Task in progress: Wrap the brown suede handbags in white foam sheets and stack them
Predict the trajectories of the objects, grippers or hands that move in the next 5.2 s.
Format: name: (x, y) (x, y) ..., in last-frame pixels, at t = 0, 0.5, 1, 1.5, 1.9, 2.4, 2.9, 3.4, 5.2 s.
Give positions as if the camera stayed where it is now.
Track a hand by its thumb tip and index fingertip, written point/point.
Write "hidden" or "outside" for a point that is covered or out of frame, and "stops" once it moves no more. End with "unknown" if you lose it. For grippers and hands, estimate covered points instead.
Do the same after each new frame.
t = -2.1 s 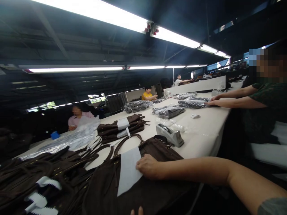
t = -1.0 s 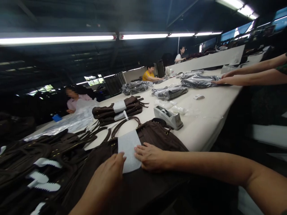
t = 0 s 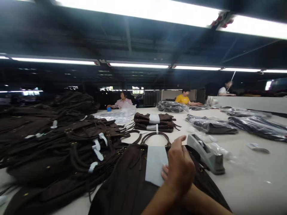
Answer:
white foam sheet: (156, 164) (155, 162) (156, 162) (155, 180) (154, 173) (154, 169) (156, 164) (158, 172) hidden
left hand: (179, 147)/(181, 138) (156, 172)/(160, 166) (156, 172)/(160, 165) (149, 160)/(155, 166) (149, 161)/(147, 164) (150, 160)/(146, 162) unknown
right hand: (166, 187)/(156, 181) (175, 202)/(163, 196) outside (157, 173)/(161, 181) (156, 171)/(160, 179) (163, 166)/(168, 177) (165, 174)/(168, 177) (169, 180)/(173, 184) (205, 145)/(208, 147)

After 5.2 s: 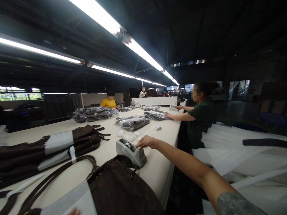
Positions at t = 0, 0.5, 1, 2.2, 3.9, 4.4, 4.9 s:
piece of clear tape: (134, 145) (145, 152) (106, 175) (82, 202) (80, 206) stops
piece of clear tape: hidden hidden hidden hidden (138, 142) (144, 155) (73, 197)
right hand: (135, 147)/(137, 147) (146, 153)/(146, 157) (105, 171)/(107, 176) outside/(91, 208) (139, 143)/(142, 144) (148, 155)/(149, 158) (74, 191)/(79, 191)

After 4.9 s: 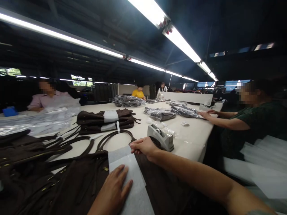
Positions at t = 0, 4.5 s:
white foam sheet: (130, 179) (131, 185)

